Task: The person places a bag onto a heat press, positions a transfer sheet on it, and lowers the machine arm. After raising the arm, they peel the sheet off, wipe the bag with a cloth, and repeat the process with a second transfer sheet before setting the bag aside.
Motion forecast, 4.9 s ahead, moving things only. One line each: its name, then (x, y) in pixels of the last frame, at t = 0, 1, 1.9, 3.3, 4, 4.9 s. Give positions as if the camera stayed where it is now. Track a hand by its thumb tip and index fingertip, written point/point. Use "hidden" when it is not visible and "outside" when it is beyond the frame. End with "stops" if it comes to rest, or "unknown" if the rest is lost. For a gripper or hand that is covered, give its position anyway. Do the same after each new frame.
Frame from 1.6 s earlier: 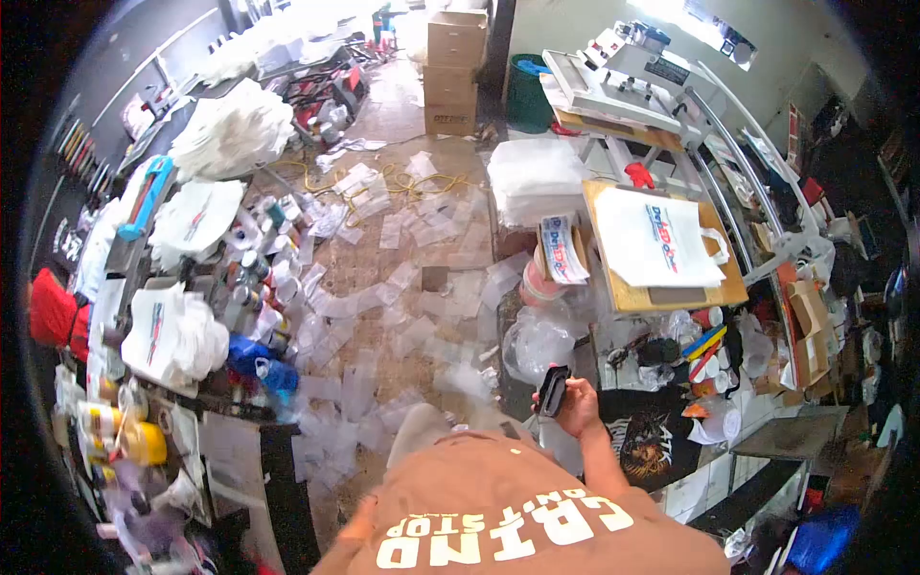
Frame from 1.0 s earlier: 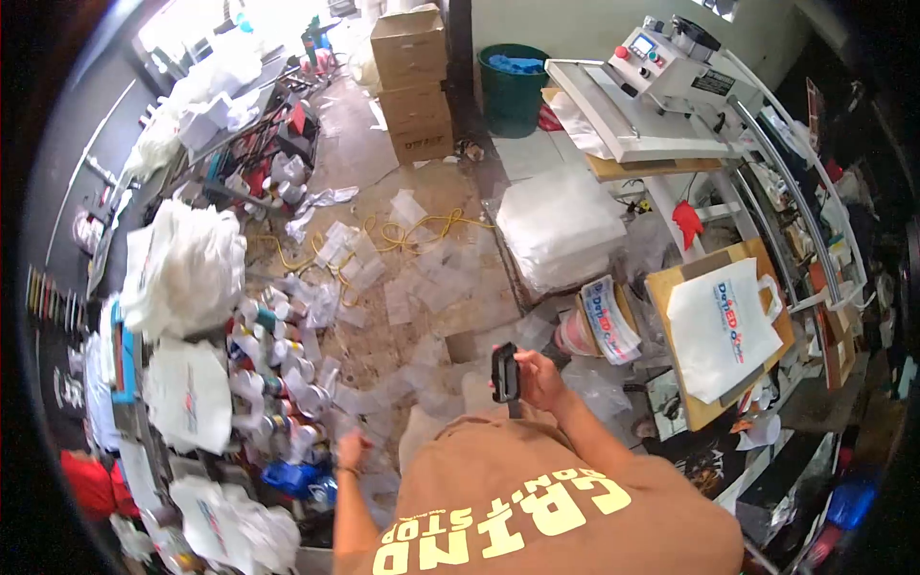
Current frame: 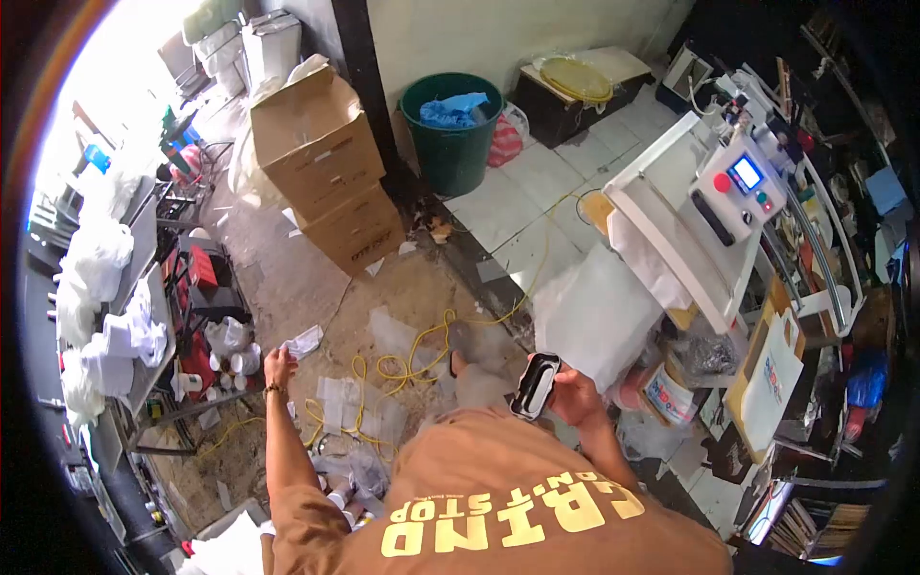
small black device: (535, 385) (578, 62) (655, 36) (649, 58) (716, 58) (755, 70)
left hand: (288, 346)/(293, 356) (527, 94)/(522, 99) (646, 35)/(655, 40) (655, 61)/(651, 63) (714, 56)/(716, 58) (753, 69)/(755, 70)
right hand: (559, 374)/(531, 354) (595, 63)/(595, 69) (659, 36)/(670, 44) (710, 54)/(710, 57) (736, 64)/(735, 65) (784, 92)/(788, 93)

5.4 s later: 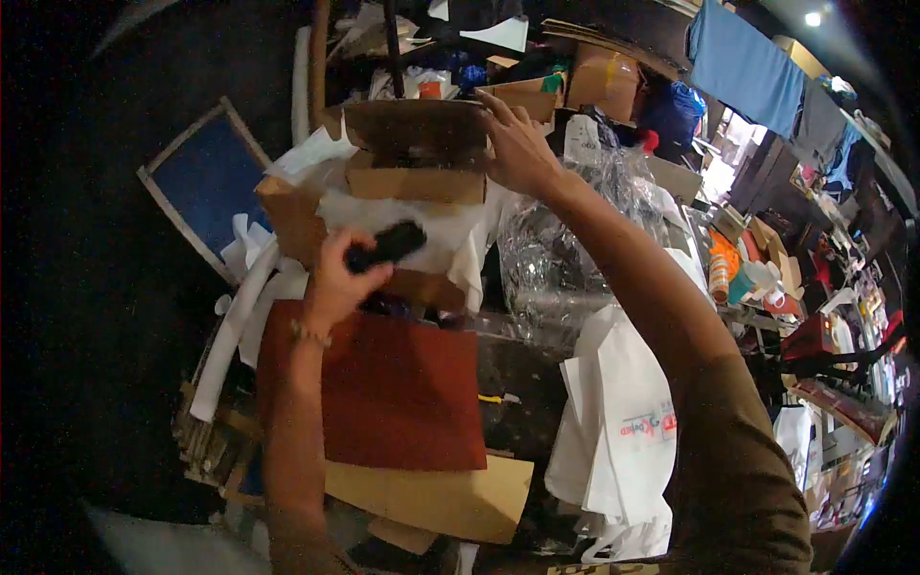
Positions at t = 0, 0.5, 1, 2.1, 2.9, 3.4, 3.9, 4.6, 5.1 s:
flat cardboard box with lid: (417, 144) (424, 142) (542, 209) hidden hidden hidden hidden hidden hidden
crumpled white cloth: (798, 457) (798, 457) (798, 457) (798, 457) (798, 523) (799, 518) (803, 510) (781, 482) (772, 472)
left hand: (385, 264)/(366, 242) (400, 172)/(385, 161) (520, 454)/(527, 444) (748, 557)/(745, 548) (827, 513)/(828, 507) (786, 518)/(785, 506) (828, 514)/(832, 496) (798, 480)/(801, 475) (788, 472)/(790, 466)
right hand: (474, 153)/(471, 109) (484, 185)/(465, 143) (639, 506)/(627, 480) outside (814, 507)/(806, 501) (836, 516)/(835, 509) (822, 497)/(806, 499) (798, 502)/(800, 496) (808, 430)/(809, 428)

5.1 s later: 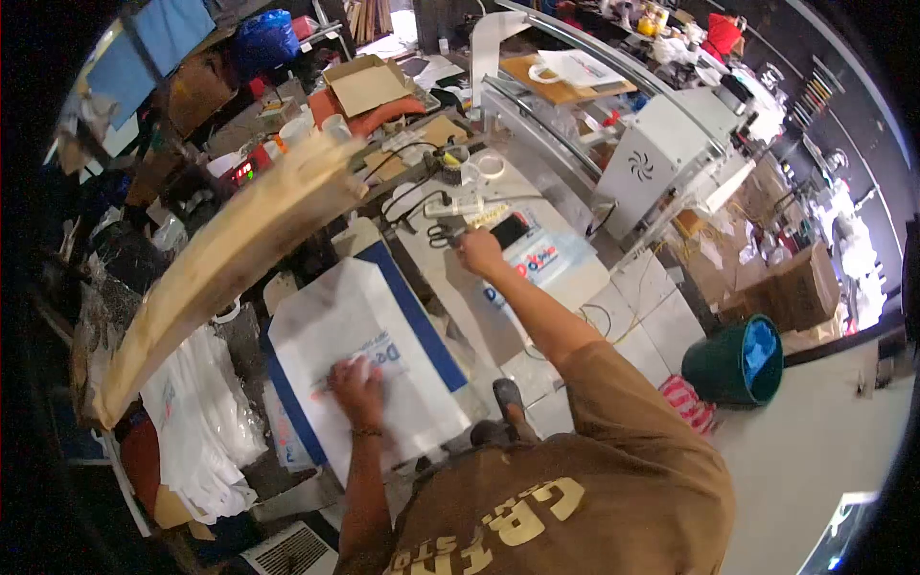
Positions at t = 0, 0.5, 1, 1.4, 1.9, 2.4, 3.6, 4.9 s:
crumpled white cloth: (355, 374) (359, 381) (360, 381) (358, 380) (359, 378) (353, 376) (414, 408) (420, 403)
black-handled scissors: (444, 234) (445, 236) (445, 236) (468, 126) (458, 151) (447, 158) stops
left hand: (373, 366)/(368, 357) (370, 376)/(359, 364) (370, 373)/(358, 363) (367, 374)/(356, 364) (366, 371)/(356, 363) (368, 370)/(358, 360) (312, 379)/(300, 372) (381, 394)/(372, 379)
right hand: (459, 249)/(462, 243) (459, 234)/(455, 223) (462, 229)/(457, 223) (463, 141)/(464, 138) (457, 158)/(460, 153) (466, 167)/(465, 160) (425, 405)/(433, 396) (428, 401)/(428, 388)

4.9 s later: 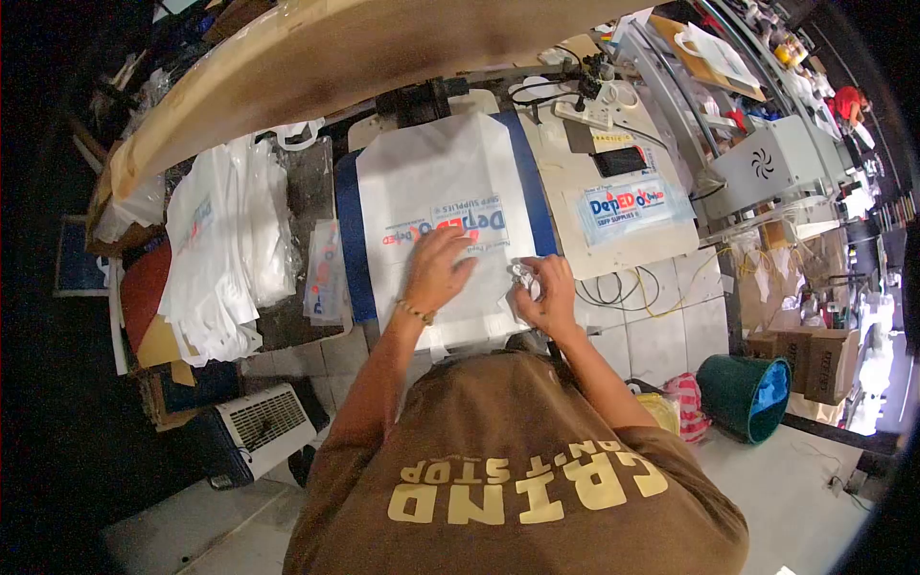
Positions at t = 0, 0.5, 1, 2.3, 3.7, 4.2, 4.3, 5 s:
crumpled white cloth: (523, 279) (521, 285) (520, 282) (520, 282) (519, 284) (533, 293) (536, 293) (544, 278)
clear transfer film: (446, 230) (447, 229) (464, 222) (463, 220) (467, 243) (386, 246) (340, 268) (325, 271)
left hand: (472, 259)/(468, 240) (490, 237)/(486, 231) (454, 198)/(449, 201) (459, 199)/(452, 191) (448, 235)/(450, 237) (403, 232)/(393, 214) (370, 240)/(355, 229) (380, 273)/(378, 244)
right hand: (520, 284)/(527, 269) (510, 287)/(519, 269) (506, 287)/(517, 268) (507, 287)/(516, 268) (506, 286)/(516, 268) (516, 287)/(531, 279) (530, 283)/(547, 276) (535, 262)/(545, 256)

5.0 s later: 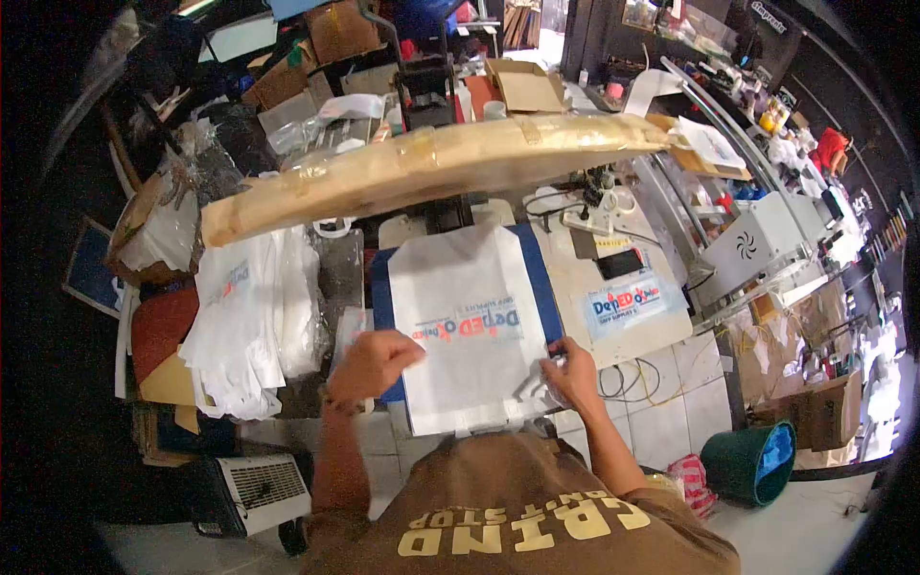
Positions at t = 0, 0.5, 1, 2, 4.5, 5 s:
crumpled white cloth: (553, 369) (633, 347) (610, 440) (500, 451) hidden hidden
red heat press upper plate and arm: (431, 161) (430, 157) (442, 222) (489, 352) hidden hidden
right hand: (546, 356)/(554, 351) (651, 330)/(650, 330) (623, 416)/(614, 417) (473, 468)/(491, 439) unknown

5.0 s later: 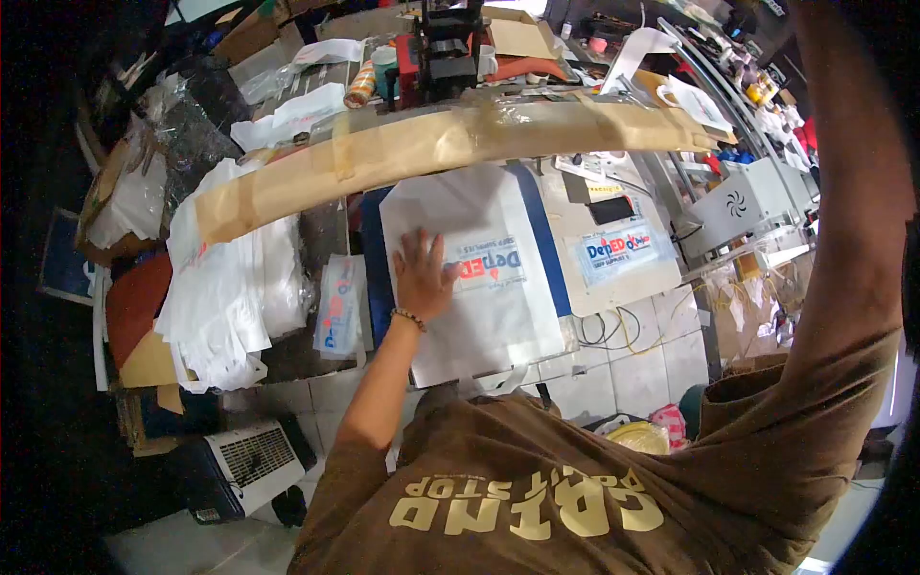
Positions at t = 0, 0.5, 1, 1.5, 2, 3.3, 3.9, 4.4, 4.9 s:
crumpled white cloth: hidden hidden (473, 305) (477, 253) (484, 280) (471, 259) (488, 260) (467, 253) (438, 269)
red heat press upper plate and arm: hidden (460, 118) (440, 89) stops

